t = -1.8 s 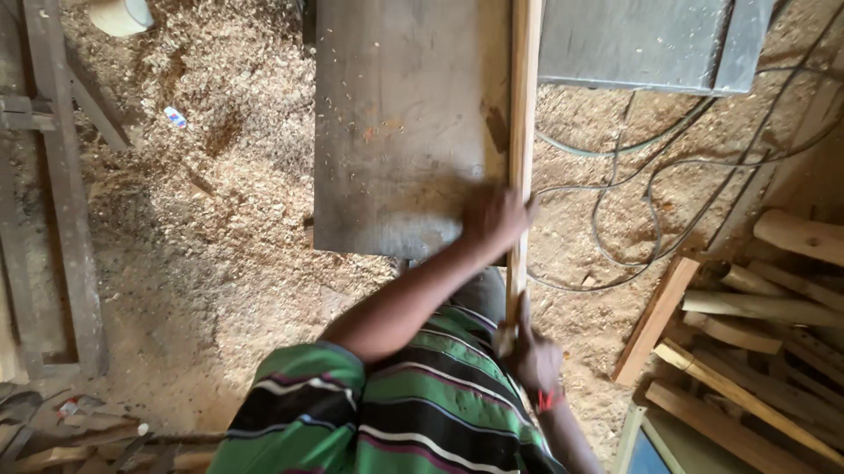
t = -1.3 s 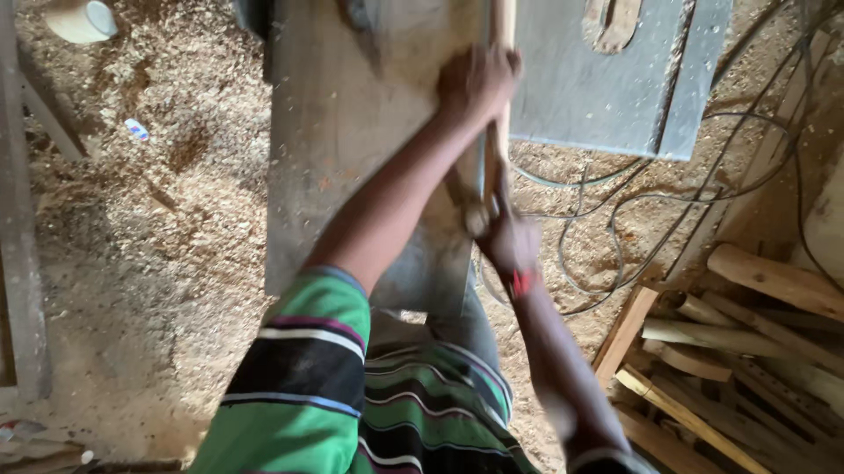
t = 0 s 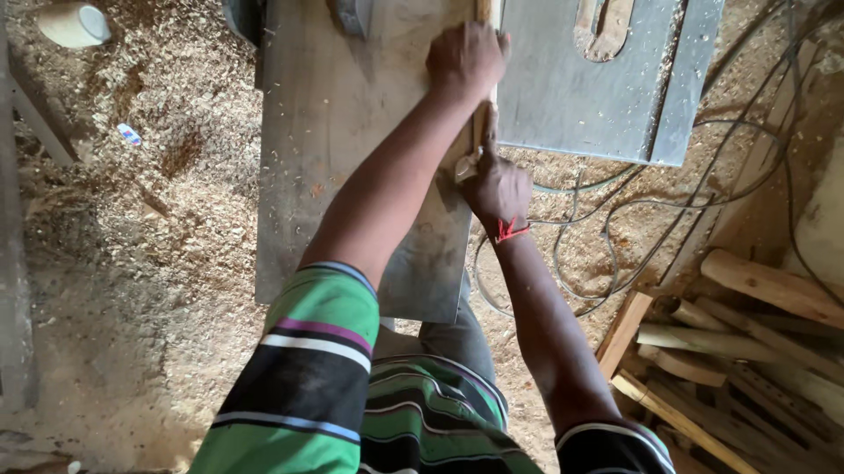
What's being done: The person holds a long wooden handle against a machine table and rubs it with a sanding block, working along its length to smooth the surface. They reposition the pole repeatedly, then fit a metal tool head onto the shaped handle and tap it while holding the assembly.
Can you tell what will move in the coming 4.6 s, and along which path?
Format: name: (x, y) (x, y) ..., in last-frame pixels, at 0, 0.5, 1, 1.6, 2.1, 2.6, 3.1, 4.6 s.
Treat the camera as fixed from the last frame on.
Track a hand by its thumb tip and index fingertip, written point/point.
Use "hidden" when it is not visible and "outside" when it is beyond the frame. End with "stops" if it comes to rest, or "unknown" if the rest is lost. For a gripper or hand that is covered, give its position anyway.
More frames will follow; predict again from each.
long wooden handle: (488, 66) (482, 192) (490, 58) (478, 173) (484, 102) (478, 54) (469, 192) (470, 189)
small whitish sanding pad: (467, 167) (464, 398) (464, 176) (458, 360) (469, 233) (459, 317) (450, 399) (452, 390)
left hand: (509, 27)/(482, 60) (496, 261)/(469, 281) (504, 41)/(482, 76) (495, 200)/(470, 219) (507, 78)/(481, 118) (475, 51)/(447, 76) (485, 254)/(460, 274) (482, 238)/(458, 263)
right hand: (452, 166)/(497, 109) (461, 382)/(485, 348) (454, 174)/(499, 121) (453, 347)/(479, 310) (465, 220)/(501, 181) (449, 141)/(487, 82) (442, 385)/(471, 346) (442, 377)/(475, 332)

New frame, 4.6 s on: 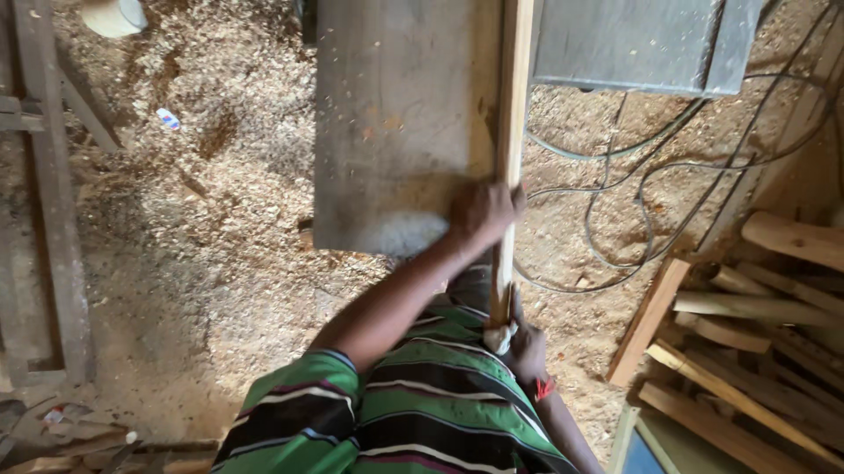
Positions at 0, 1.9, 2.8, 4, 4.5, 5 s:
long wooden handle: (512, 138) (525, 69) outside outside (512, 12) (515, 115)
small whitish sanding pad: (498, 338) (502, 166) hidden (492, 129) (488, 171) (502, 309)
left hand: (525, 187)/(501, 214) (539, 4)/(516, 28) outside/(500, 24) outside/(510, 20) (527, 44)/(504, 66) (522, 191)/(500, 214)
right hand: (487, 328)/(519, 281) (503, 157)/(530, 105) (496, 97)/(512, 62) (491, 120)/(523, 67) (486, 166)/(510, 111) (488, 299)/(521, 260)

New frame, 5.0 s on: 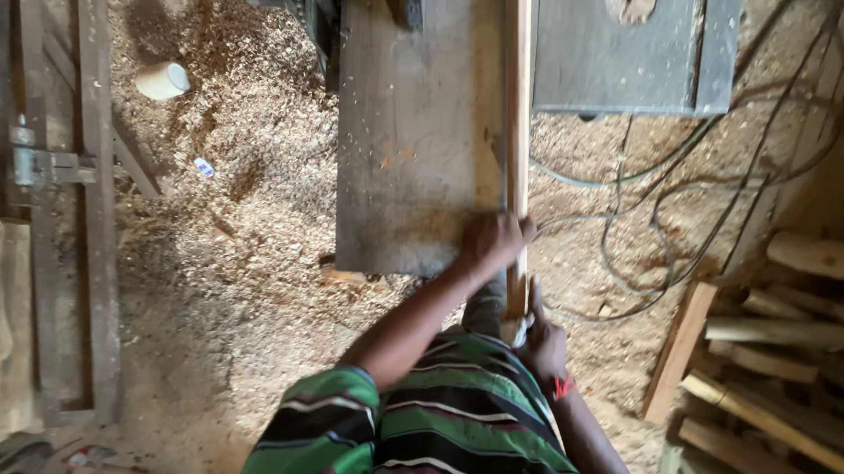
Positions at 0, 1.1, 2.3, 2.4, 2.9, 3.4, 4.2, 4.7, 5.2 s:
long wooden handle: (520, 145) (531, 163) (533, 142) (535, 103) (528, 68) (526, 150) (522, 79) (526, 160) outside
small whitish sanding pad: (520, 330) (526, 363) (541, 324) (538, 263) (518, 205) (530, 341) (510, 196) (525, 351) (518, 329)
left hand: (531, 214)/(512, 238) (542, 249)/(523, 277) (548, 201)/(525, 223) (547, 139)/(528, 146) (544, 83)/(522, 111) (538, 230)/(517, 241) (538, 64)/(517, 84) (543, 219)/(520, 246) outside/(515, 26)
right hand: (505, 322)/(535, 281) (515, 361)/(539, 314) (527, 315)/(553, 272) (528, 253)/(554, 213) (507, 206)/(538, 159) (519, 334)/(540, 295) (510, 188)/(529, 137) (519, 341)/(542, 294) (502, 72)/(519, 55)

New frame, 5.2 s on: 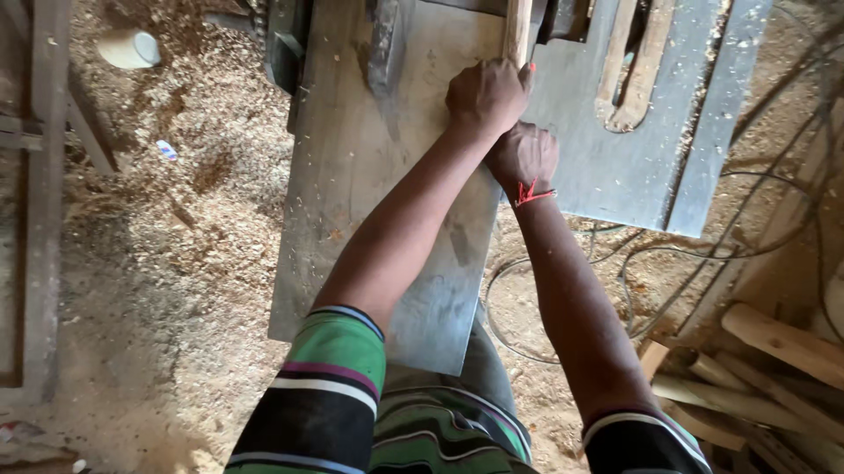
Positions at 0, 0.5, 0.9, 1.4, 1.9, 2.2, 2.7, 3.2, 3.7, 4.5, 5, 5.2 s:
long wooden handle: (518, 37) (490, 202) (490, 202) (505, 92) (488, 231) (499, 161) (502, 148) (492, 235) (498, 212) (508, 170) (512, 78) (501, 131)
small whitish sanding pad: (456, 405) (454, 380) (466, 400) (476, 224) (452, 436) (472, 320) (474, 287) (464, 442) (497, 409) (492, 338) (477, 286) (472, 266)
left hand: (530, 70)/(502, 89) (498, 256)/(469, 264) (496, 275)/(467, 295) (524, 102)/(498, 130) (493, 330)/(466, 350) (506, 204)/(483, 216) (518, 172)/(495, 199) (493, 351)/(463, 366) (518, 314)/(488, 324) (525, 209)/(502, 223) (503, 110)/(476, 121) (515, 145)/(487, 157)
right hand: (481, 135)/(501, 122) (448, 371)/(476, 332) (456, 384)/(490, 346) (478, 214)/(500, 169) (454, 420)/(474, 388) (465, 309)/(504, 273) (469, 282)/(501, 239) (458, 429)/(485, 391) (492, 395)/(513, 360) (487, 327)/(517, 279) (486, 147)/(519, 96) (468, 255)/(507, 212)

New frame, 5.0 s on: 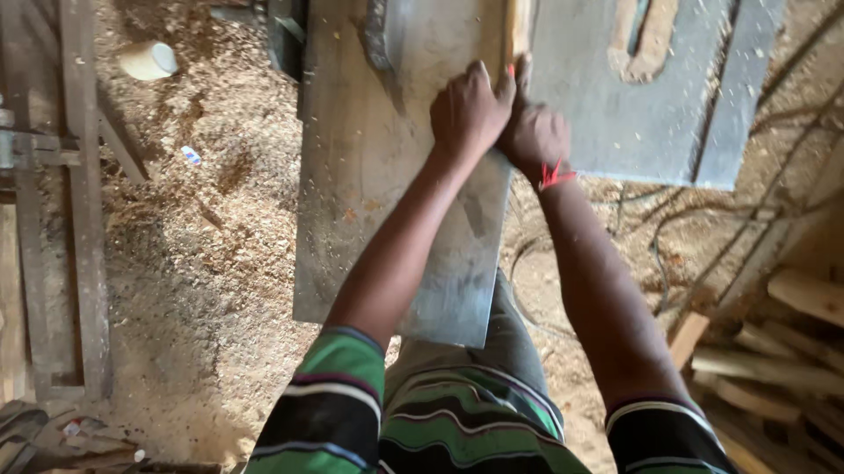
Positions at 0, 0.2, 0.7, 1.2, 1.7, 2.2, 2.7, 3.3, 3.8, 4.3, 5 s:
long wooden handle: (518, 37) (511, 95) (507, 186) (524, 22) (507, 195) (524, 74) (516, 124) (527, 141) (518, 69) (512, 204) (535, 108)
small whitish sanding pad: (497, 258) (490, 237) (490, 395) (494, 147) (481, 377) (503, 212) (492, 262) (514, 314) (493, 206) (491, 421) (532, 255)
left hand: (511, 72)/(485, 87) (527, 109)/(498, 125) (513, 267)/(490, 287) (537, 30)/(514, 58) (514, 283)/(489, 298) (531, 103)/(516, 110) (531, 164)/(512, 180) (521, 222)/(512, 227) (539, 71)/(510, 98) (519, 318)/(490, 341) (551, 121)/(531, 147)
right hand: (497, 115)/(528, 56) (486, 227)/(523, 178) (480, 377)/(512, 337) (499, 129)/(524, 75) (477, 362)/(494, 327) (505, 211)/(536, 162) (492, 250)/(525, 210) (500, 300)/(533, 261) (492, 196)/(521, 143) (487, 413)/(512, 375) (521, 245)/(554, 197)

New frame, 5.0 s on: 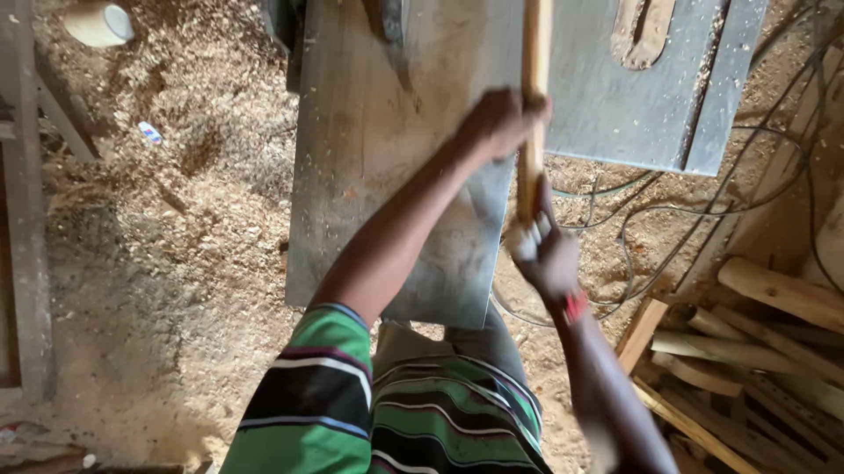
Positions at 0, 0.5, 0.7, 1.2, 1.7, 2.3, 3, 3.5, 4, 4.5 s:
long wooden handle: (534, 92) (514, 25) (502, 113) (505, 127) (499, 7) (469, 194) (508, 24) (473, 181) (488, 53) (481, 90)
small whitish sanding pad: (526, 238) (486, 260) (472, 268) (487, 301) (460, 342) (431, 387) (432, 372) (432, 362) (456, 183) (448, 240)
left hand: (549, 106)/(528, 131) (505, 48)/(478, 68) (517, 136)/(487, 154) (515, 162)/(491, 181) (506, 7)/(471, 30) (477, 277)/(453, 280) (504, 58)/(473, 70) (476, 270)/(452, 287) (485, 117)/(462, 115) (497, 142)/(465, 151)
right hand: (515, 229)/(549, 181) (493, 121)/(523, 59) (477, 263)/(506, 216) (480, 287)/(512, 245) (472, 86)/(496, 41) (429, 374)/(456, 330) (484, 108)/(519, 52) (437, 356)/(461, 311) (461, 177)/(484, 132) (454, 238)/(479, 187)

